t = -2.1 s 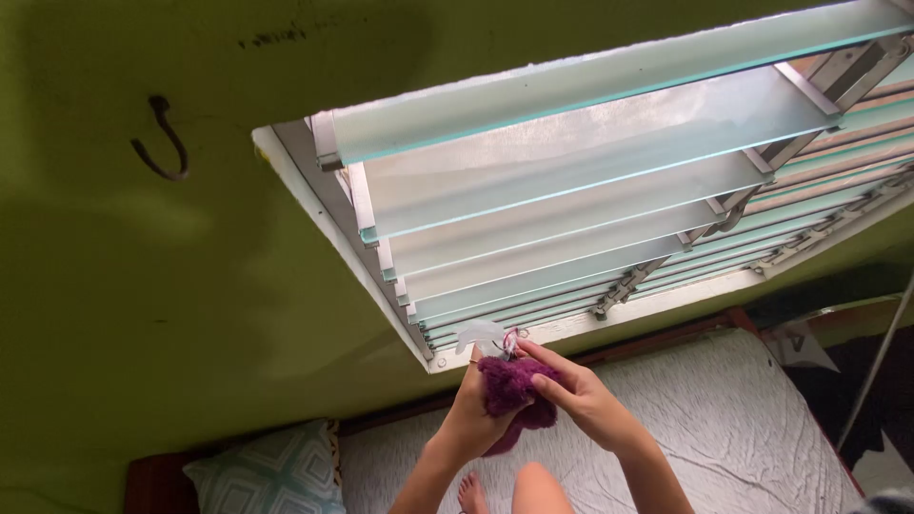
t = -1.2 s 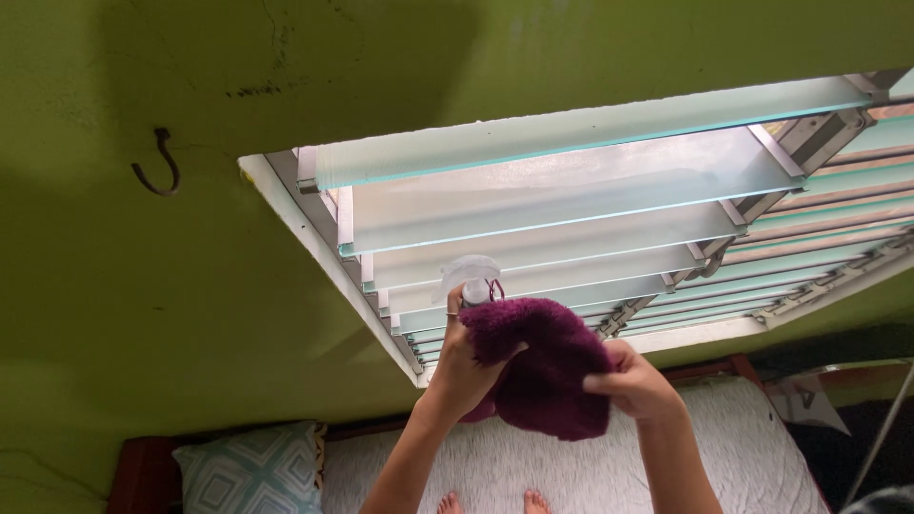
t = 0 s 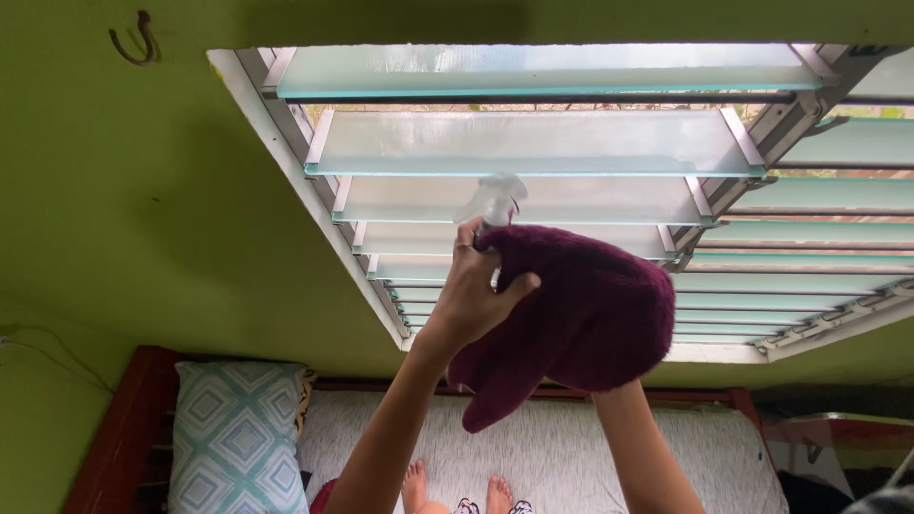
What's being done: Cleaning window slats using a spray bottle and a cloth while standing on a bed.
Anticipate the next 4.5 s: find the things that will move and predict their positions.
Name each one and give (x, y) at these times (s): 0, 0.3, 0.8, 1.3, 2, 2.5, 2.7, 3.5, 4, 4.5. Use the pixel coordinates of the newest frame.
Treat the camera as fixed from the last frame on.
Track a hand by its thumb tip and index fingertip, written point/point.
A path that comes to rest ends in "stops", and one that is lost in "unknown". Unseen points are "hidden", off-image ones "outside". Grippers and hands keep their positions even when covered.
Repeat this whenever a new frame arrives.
dark spray bottle with white trigger: (496, 221) (492, 257) (366, 293) (332, 291) (372, 286) (381, 260) (375, 258) (307, 227) (307, 218) (308, 216)
purple cloth: (578, 314) (657, 313) (526, 246) (569, 257) (640, 290) (631, 284) (699, 305) (635, 266) (510, 253) (458, 245)
left hand: (536, 284)/(524, 266) (505, 296)/(525, 296) (396, 324)/(390, 329) (365, 325)/(354, 329) (398, 320)/(388, 326) (403, 292)/(384, 292) (395, 286)/(369, 277) (336, 225)/(324, 207) (333, 221)/(332, 176) (336, 218)/(335, 171)
right hand: (529, 304)/(549, 264) (550, 279)/(562, 261) (429, 222)/(450, 230) (490, 217)/(500, 194) (651, 219)/(650, 215) (667, 263)/(674, 253) (688, 267)/(698, 260) (563, 206)/(571, 181) (417, 219)/(426, 213) (379, 204)/(373, 198)

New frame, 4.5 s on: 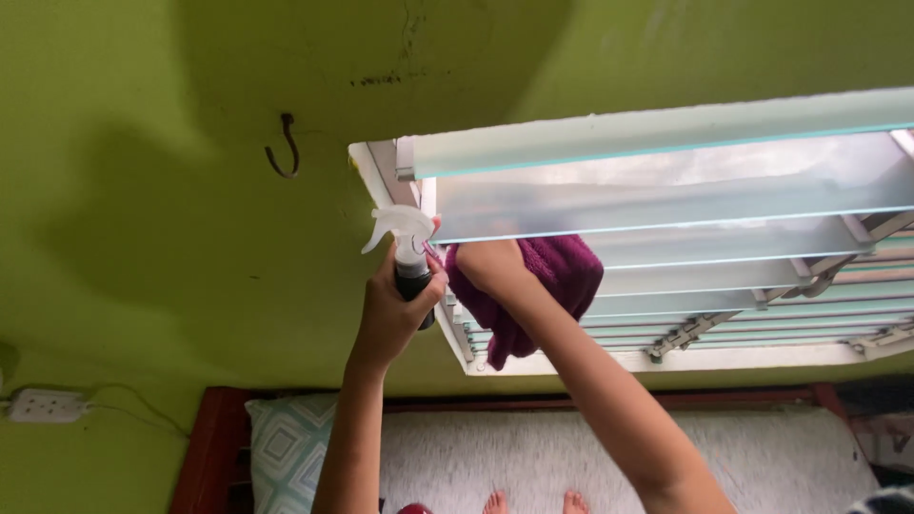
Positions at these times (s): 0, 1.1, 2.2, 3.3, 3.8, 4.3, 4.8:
dark spray bottle with white trigger: (413, 278) (409, 275) (394, 287) (385, 288) (387, 289) (387, 293) (379, 291)
purple cloth: (550, 280) (542, 287) (615, 290) (527, 302) (666, 289) (551, 306) (780, 316)
left hand: (444, 277)/(435, 226) (436, 273)/(424, 260) (421, 280)/(409, 256) (413, 279)/(405, 249) (417, 279)/(403, 235) (415, 286)/(407, 271) (410, 284)/(398, 268)
right hand: (460, 244)/(450, 237) (442, 251)/(446, 249) (507, 256)/(515, 266) (516, 255)/(524, 249) (554, 255)/(560, 253) (567, 252)/(576, 255) (827, 302)/(810, 273)

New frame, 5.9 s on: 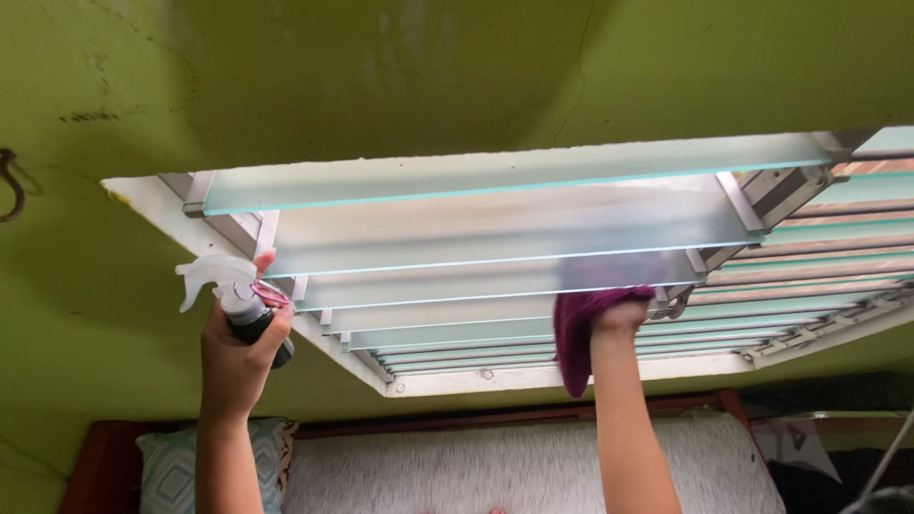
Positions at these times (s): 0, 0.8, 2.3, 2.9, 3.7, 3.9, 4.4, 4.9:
dark spray bottle with white trigger: (250, 320) (261, 318) (272, 309) (268, 304) (247, 338) (269, 334) (303, 321) (305, 317)
purple cloth: (583, 317) (469, 307) (389, 298) (394, 307) (450, 322) (568, 321) (628, 316) (559, 316)
left hand: (286, 311)/(275, 291) (295, 312)/(278, 264) (299, 307)/(290, 286) (296, 304)/(286, 264) (284, 326)/(274, 313) (306, 325)/(295, 320) (334, 313)/(330, 301) (335, 307)/(331, 293)
right hand: (667, 278)/(644, 252) (501, 274)/(476, 259) (328, 312)/(317, 297) (333, 307)/(322, 290) (421, 262)/(437, 267) (598, 256)/(603, 258) (669, 282)/(664, 281) (573, 259)/(581, 255)

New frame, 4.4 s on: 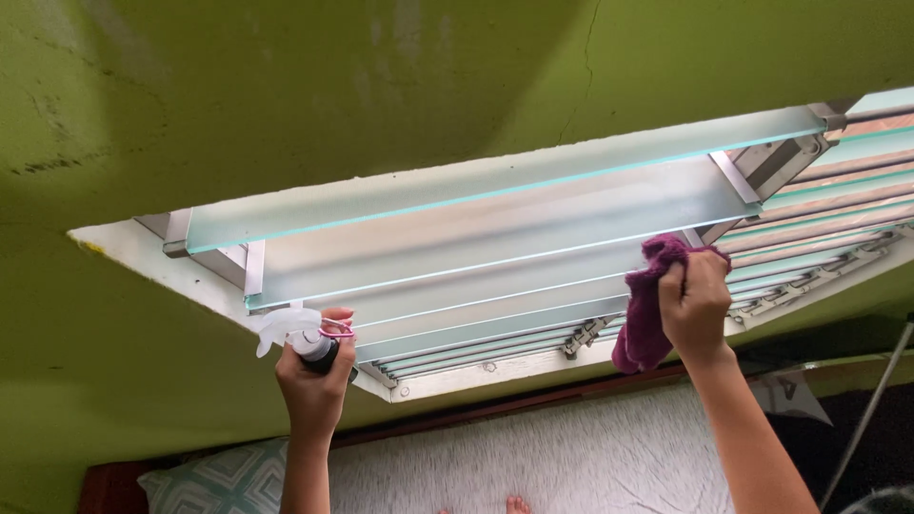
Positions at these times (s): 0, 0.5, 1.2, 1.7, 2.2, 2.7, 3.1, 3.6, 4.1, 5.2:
dark spray bottle with white trigger: (317, 351) (319, 346) (318, 346) (303, 371) (327, 349) (323, 349) (321, 345) (331, 342) (322, 332) (344, 330)
purple cloth: (650, 303) (578, 311) (594, 295) (408, 323) (686, 297) (525, 340) (541, 331) (485, 320) (429, 326) (429, 328)
left hand: (349, 337)/(343, 326) (348, 331)/(343, 317) (351, 333)/(344, 322) (333, 353)/(319, 349) (354, 334)/(347, 323) (352, 331)/(343, 327) (349, 330)/(343, 315) (360, 330)/(356, 312) (349, 321)/(341, 305) (361, 326)/(346, 298)
right hand: (689, 264)/(684, 263) (587, 251)/(593, 246) (520, 254)/(530, 237) (327, 327)/(320, 289) (637, 273)/(631, 260) (556, 283)/(558, 282) (550, 280)/(556, 278) (396, 300)/(405, 276) (350, 327)/(345, 316) (397, 310)/(396, 291)

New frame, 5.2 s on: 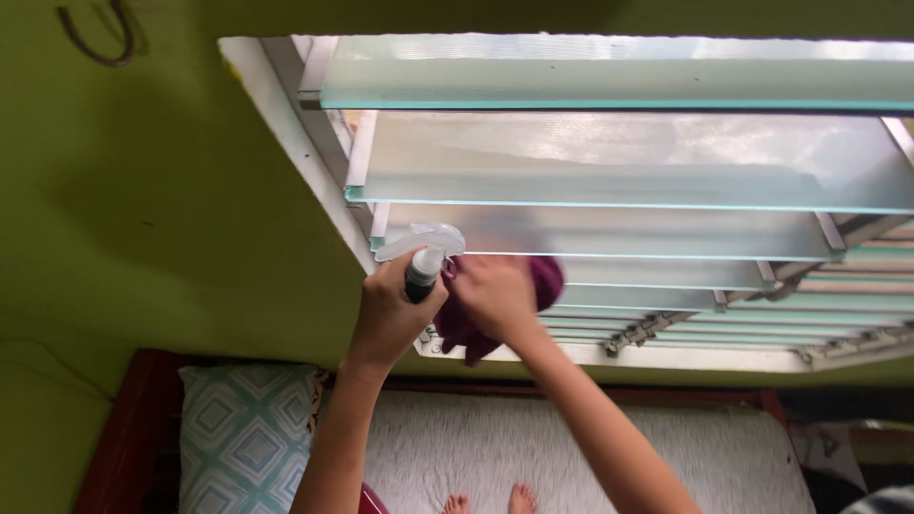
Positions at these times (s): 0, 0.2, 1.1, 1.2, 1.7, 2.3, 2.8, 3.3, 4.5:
purple cloth: (493, 300) (614, 312) (667, 330) (669, 326) (671, 338) (641, 328) (643, 315) (571, 306) (473, 313)
right hand: (465, 275)/(468, 256) (664, 255)/(664, 235) (709, 275)/(718, 263) (707, 281)/(729, 272) (696, 277)/(702, 273) (640, 293)/(647, 270) (696, 252)/(695, 243) (654, 256)/(656, 253) (493, 263)/(493, 250)

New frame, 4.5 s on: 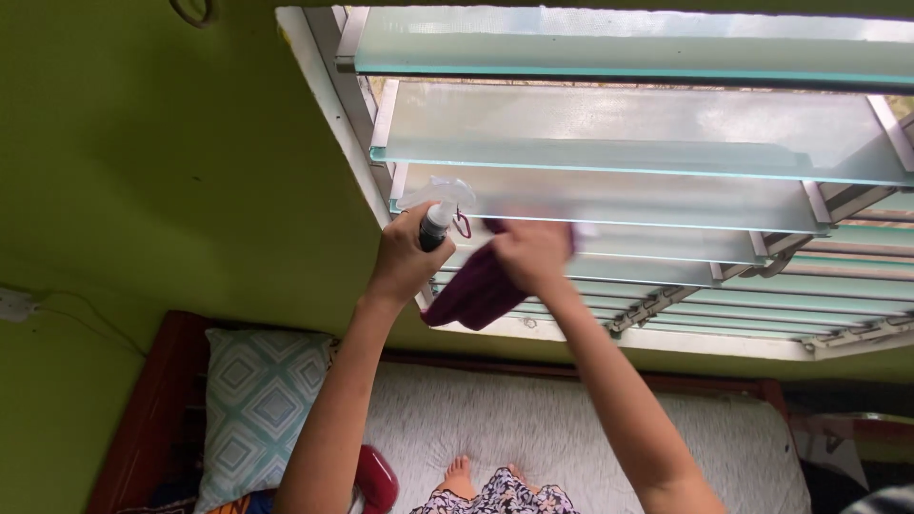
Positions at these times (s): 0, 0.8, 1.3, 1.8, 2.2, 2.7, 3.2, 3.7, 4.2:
dark spray bottle with white trigger: (433, 228) (411, 230) (421, 245) (425, 246) (429, 240) (431, 238) (426, 243) (432, 278) (535, 353)
purple cloth: (483, 281) (545, 288) (475, 288) (677, 308) (657, 317) (659, 311) (646, 297) (536, 353) (607, 361)
left hand: (449, 238)/(442, 205) (430, 249)/(425, 236) (439, 259)/(435, 224) (444, 251)/(437, 224) (447, 248)/(441, 224) (449, 244)/(443, 218) (444, 249)/(437, 222) (459, 278)/(456, 262) (558, 370)/(556, 352)
right hand: (505, 236)/(505, 224) (592, 252)/(575, 246) (480, 245)/(486, 231) (696, 241)/(704, 219) (680, 270)/(690, 271) (680, 240)/(695, 217) (597, 269)/(600, 250) (624, 316)/(580, 302) (645, 346)/(638, 325)

